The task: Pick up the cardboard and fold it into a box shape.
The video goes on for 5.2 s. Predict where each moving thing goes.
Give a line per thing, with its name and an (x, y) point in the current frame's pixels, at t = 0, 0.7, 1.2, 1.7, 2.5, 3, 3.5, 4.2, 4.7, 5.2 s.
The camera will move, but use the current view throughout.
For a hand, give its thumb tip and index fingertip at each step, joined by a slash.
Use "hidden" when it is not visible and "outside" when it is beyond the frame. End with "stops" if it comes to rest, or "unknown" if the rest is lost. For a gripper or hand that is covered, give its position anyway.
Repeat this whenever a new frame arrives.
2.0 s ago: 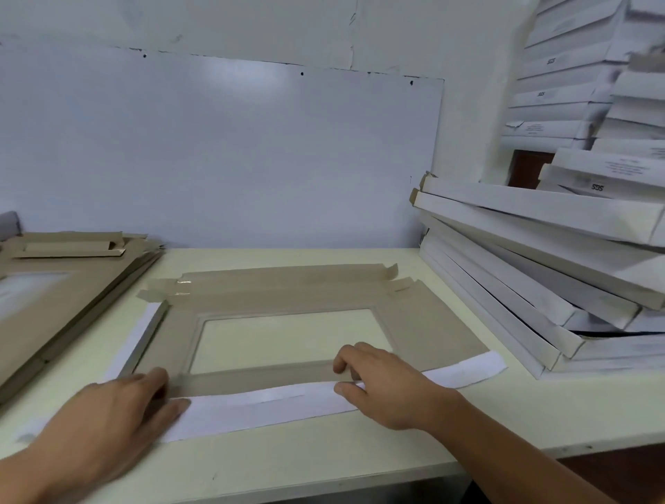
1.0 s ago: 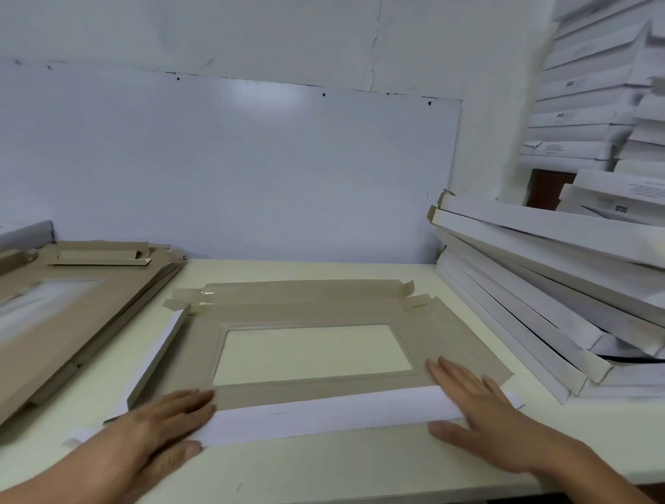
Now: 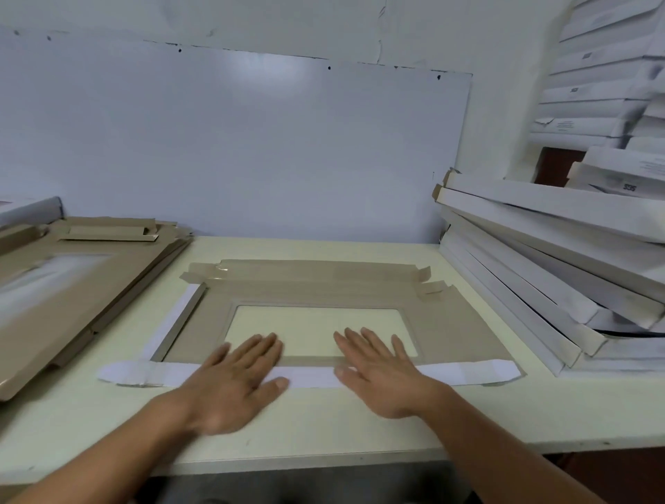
brown and white cardboard box blank with window: (320, 329) (325, 334) (316, 329) (326, 325) (299, 335) (279, 330) (277, 330) (290, 328) (288, 330) (294, 330)
left hand: (283, 379)/(282, 337) (231, 364)/(242, 318) (280, 371)/(373, 423) (232, 421)/(227, 437) (228, 363)/(258, 333) (257, 449)/(263, 362) (176, 420)/(193, 379) (251, 363)/(264, 356) (224, 373)/(222, 329) (196, 369)/(218, 330)
right hand: (339, 366)/(336, 331) (453, 393)/(475, 387) (295, 421)/(302, 432) (367, 347)/(342, 352) (337, 378)/(336, 383) (347, 399)/(349, 353) (393, 410)/(376, 366) (316, 357)/(300, 355) (348, 369)/(353, 332) (428, 385)/(440, 383)

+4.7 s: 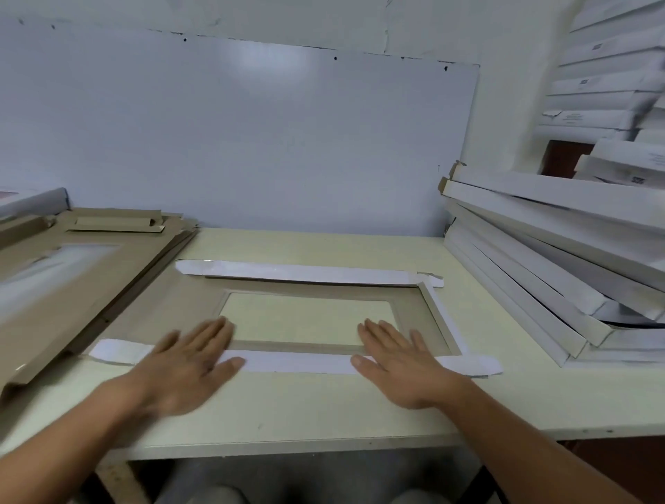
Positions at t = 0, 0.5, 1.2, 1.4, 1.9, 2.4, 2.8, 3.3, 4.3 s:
brown and white cardboard box blank with window: (296, 319) (303, 319) (311, 307) (307, 300) (306, 305) (306, 305) (307, 305) (308, 304) (290, 318)
left hand: (235, 360)/(231, 318) (208, 355)/(228, 318) (234, 385)/(246, 391) (204, 350)/(237, 362) (300, 413)/(297, 384) (272, 367)/(280, 362) (309, 413)/(301, 348) (292, 392)/(268, 380) (145, 333)/(188, 317)
right hand: (356, 357)/(360, 322) (435, 373)/(447, 371) (325, 435)/(316, 395) (358, 429)/(349, 376) (336, 416)/(346, 385) (375, 367)/(367, 362) (301, 413)/(315, 352) (339, 380)/(350, 364) (386, 361)/(401, 352)

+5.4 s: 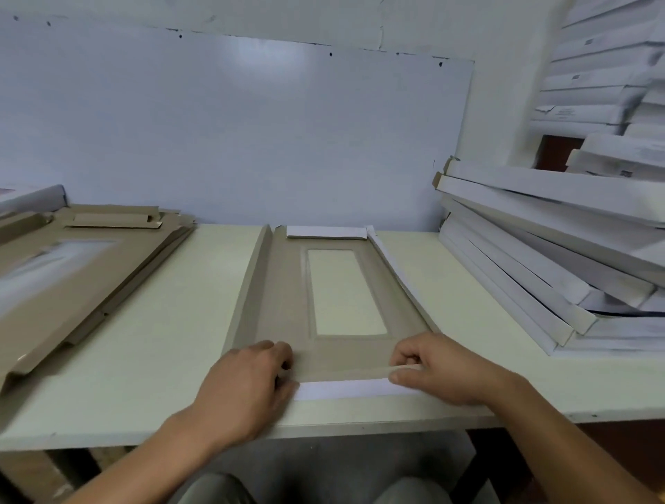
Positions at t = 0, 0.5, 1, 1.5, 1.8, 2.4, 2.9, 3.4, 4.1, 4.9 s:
left hand: (299, 375)/(292, 367) (330, 426)/(311, 400) (321, 393)/(305, 393) (333, 371)/(340, 343) (352, 446)/(323, 355) (243, 326)/(220, 288) (252, 354)/(281, 343) (263, 393)/(266, 391) (295, 355)/(270, 376) (303, 374)/(284, 360)
right hand: (390, 372)/(397, 377) (352, 429)/(356, 359) (386, 399)/(381, 361) (349, 349)/(333, 344) (334, 376)/(341, 332) (371, 317)/(375, 354) (301, 397)/(314, 401) (321, 401)/(334, 415) (425, 308)/(416, 321) (406, 362)/(425, 374)

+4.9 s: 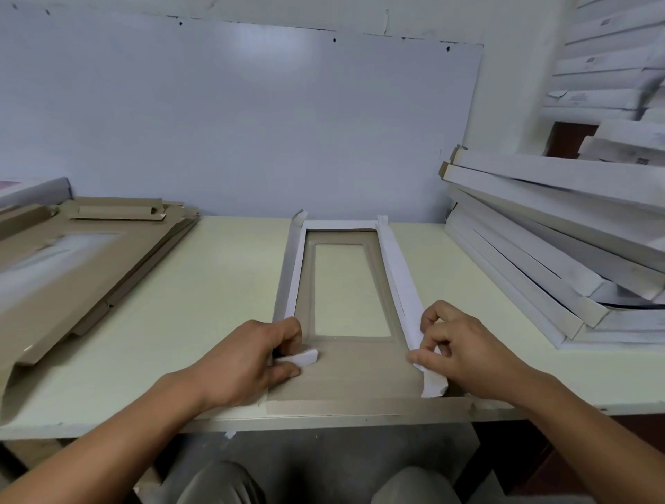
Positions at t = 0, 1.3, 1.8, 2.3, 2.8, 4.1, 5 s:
brown and white cardboard box blank with window: (346, 292) (348, 293) (343, 292) (343, 293) (349, 294) (351, 303) (337, 309)
left hand: (306, 365)/(287, 351) (308, 433)/(290, 384) (309, 435)/(302, 378) (305, 413)/(314, 368) (298, 367)/(287, 376) (308, 353)/(306, 363) (294, 402)/(307, 397)
right hand: (410, 354)/(429, 366) (455, 372)/(439, 369) (438, 338)/(458, 354) (423, 365)/(427, 363) (441, 360)/(438, 378) (411, 369)/(416, 371) (369, 432)/(367, 393)

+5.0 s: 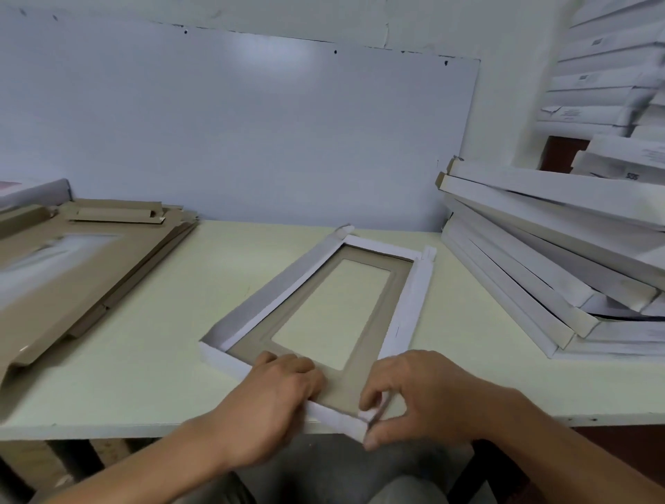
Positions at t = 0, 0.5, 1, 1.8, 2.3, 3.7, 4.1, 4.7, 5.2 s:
brown and white cardboard box blank with window: (332, 315) (327, 327) (320, 307) (348, 293) (358, 299) (363, 295) (367, 294) (367, 292) (354, 293)
left hand: (288, 407)/(302, 402) (172, 353)/(187, 362) (296, 389)/(322, 369) (275, 361)/(294, 367) (291, 400)/(290, 365) (295, 363)/(293, 366) (312, 365)/(303, 365) (325, 360)/(311, 370) (317, 370)/(303, 375)
right hand: (362, 438)/(361, 400) (414, 359)/(417, 358) (321, 338)/(329, 331) (311, 367)/(330, 362) (322, 399)/(330, 371) (362, 470)/(326, 410) (362, 457)/(333, 387) (358, 472)/(329, 379) (480, 412)/(426, 355)

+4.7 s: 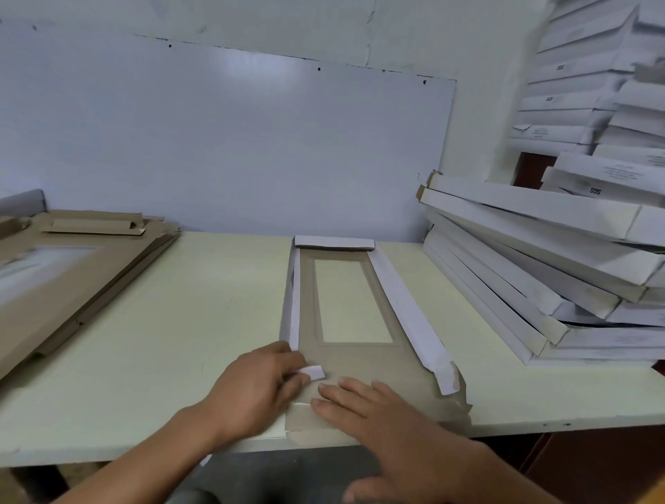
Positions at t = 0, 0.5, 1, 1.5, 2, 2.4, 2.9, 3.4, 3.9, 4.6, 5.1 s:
brown and white cardboard box blank with window: (348, 303) (335, 305) (324, 305) (323, 306) stops
left hand: (307, 372)/(293, 384) (298, 383)/(284, 389) (285, 389)/(270, 394) (292, 424)/(270, 393) (279, 384)/(269, 389) (283, 374)/(285, 372) (292, 410)/(299, 388) (285, 359)/(270, 373) (283, 345)/(278, 360) (308, 368)/(288, 381) (300, 375)/(287, 391)
right hand: (340, 487)/(311, 392) (460, 421)/(407, 365) (445, 396)/(414, 389) (431, 407)/(416, 404) (424, 370)/(433, 369) (416, 362)/(390, 342) (393, 377)/(404, 383) (403, 354)/(418, 371) (390, 349)/(377, 353) (372, 371)/(359, 375) (371, 378)/(364, 356)

